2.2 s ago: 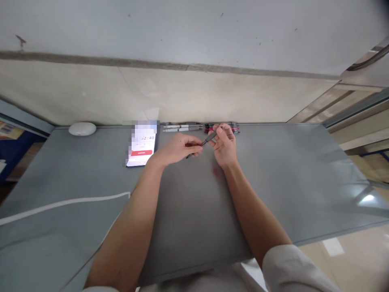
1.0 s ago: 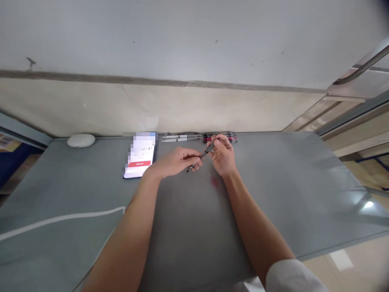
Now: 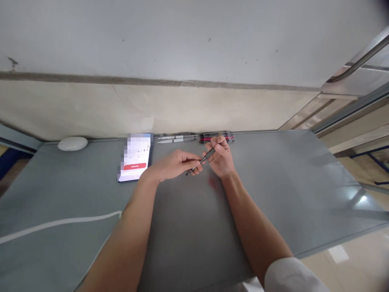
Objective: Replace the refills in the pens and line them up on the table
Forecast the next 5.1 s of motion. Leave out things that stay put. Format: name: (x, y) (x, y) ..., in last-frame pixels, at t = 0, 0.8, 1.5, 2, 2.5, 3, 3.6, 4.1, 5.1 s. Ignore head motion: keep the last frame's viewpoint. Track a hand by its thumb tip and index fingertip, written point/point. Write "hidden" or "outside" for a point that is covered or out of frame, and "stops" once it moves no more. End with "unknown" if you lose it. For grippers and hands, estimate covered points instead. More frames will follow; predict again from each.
black pen: (203, 160) (202, 159) (201, 158) (200, 155) (204, 158) (203, 154) (205, 159) (201, 153) (200, 146)
left hand: (201, 164)/(201, 173) (200, 163)/(200, 172) (201, 161)/(199, 169) (200, 159)/(201, 161) (201, 162)/(202, 172) (201, 158)/(201, 166) (204, 162)/(201, 172) (201, 160)/(202, 160) (196, 143)/(194, 146)
right hand: (215, 146)/(219, 145) (213, 145)/(217, 144) (212, 143)/(215, 141) (213, 141)/(216, 140) (215, 145)/(218, 144) (216, 142)/(218, 141) (218, 144)/(221, 143) (214, 141)/(215, 139) (208, 147)/(206, 144)

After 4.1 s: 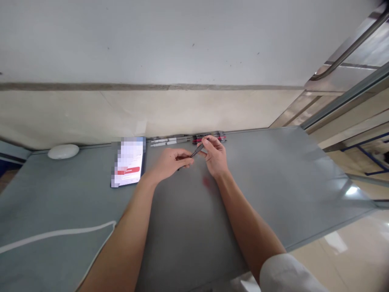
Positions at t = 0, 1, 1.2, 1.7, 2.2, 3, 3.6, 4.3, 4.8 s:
black pen: (193, 154) (191, 147) (191, 145) (204, 150) (204, 152) (203, 153) stops
left hand: (194, 161)/(195, 161) (186, 145)/(185, 148) (185, 149)/(183, 150) (182, 157)/(185, 150) (187, 164)/(183, 150) stops
right hand: (205, 141)/(206, 140) (199, 148)/(197, 145) (205, 145)/(204, 142) (224, 140)/(222, 140) (227, 142)/(224, 147) (228, 144)/(224, 152) stops

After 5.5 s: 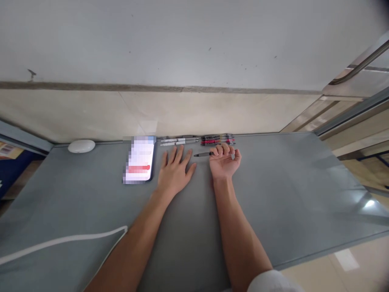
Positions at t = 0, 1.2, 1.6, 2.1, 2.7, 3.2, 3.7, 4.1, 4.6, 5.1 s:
black pen: (210, 153) (211, 154) (210, 155) (211, 154) (205, 158) (200, 158) (198, 161) (211, 147) stops
right hand: (237, 149)/(232, 156) (234, 149)/(232, 156) (234, 148)/(232, 154) (239, 147)/(231, 155) (235, 149)/(225, 159) (217, 151)/(215, 149) (209, 160)/(201, 160) (218, 148)/(211, 147) stops

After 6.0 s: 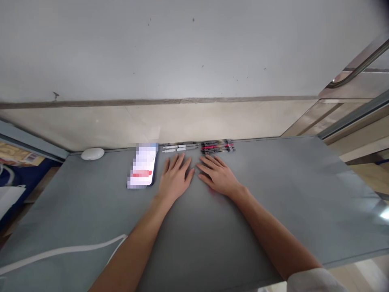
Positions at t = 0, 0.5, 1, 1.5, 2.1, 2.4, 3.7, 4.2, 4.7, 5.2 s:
white pen: (177, 150) (178, 150) (186, 150) (186, 157) (193, 182) (196, 182) (196, 177) stops
gray pen upper barrel: (193, 148) (193, 148) (193, 148) (195, 150) (203, 163) stops
left hand: (193, 170)/(191, 159) (184, 157)/(187, 150) (185, 154)/(188, 150) (186, 158)/(189, 156) (195, 176)/(199, 174) (199, 179)/(202, 182) (196, 176)/(202, 179) (199, 178)/(201, 177) stops
right hand: (201, 176)/(196, 166) (202, 175)/(197, 166) (202, 174)/(197, 166) (203, 172)/(197, 165) (208, 164)/(207, 161) (208, 162)/(209, 159) (205, 160)/(207, 159) (206, 160)/(211, 160) stops

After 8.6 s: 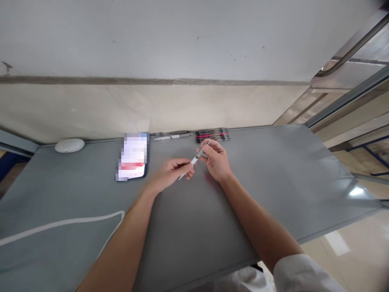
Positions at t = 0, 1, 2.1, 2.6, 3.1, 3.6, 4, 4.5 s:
white pen: (191, 164) (191, 163) (191, 164) (191, 164) (188, 167) (183, 168) (181, 165) (178, 164)
gray pen upper barrel: (201, 151) (201, 152) (201, 152) (201, 151) (203, 146) (206, 133) (195, 129) (186, 137)
left hand: (194, 166)/(195, 170) (195, 165)/(196, 165) (195, 166)/(197, 164) (195, 165)/(197, 163) (192, 164)/(197, 161) (187, 163)/(191, 160) (181, 160)/(185, 156) (179, 160)/(182, 155)
right hand: (204, 147)/(205, 143) (205, 145)/(208, 144) (203, 146)/(207, 145) (203, 146)/(206, 144) (207, 143)/(207, 138) (211, 127)/(213, 125) (192, 129)/(192, 125) (184, 138)/(179, 138)

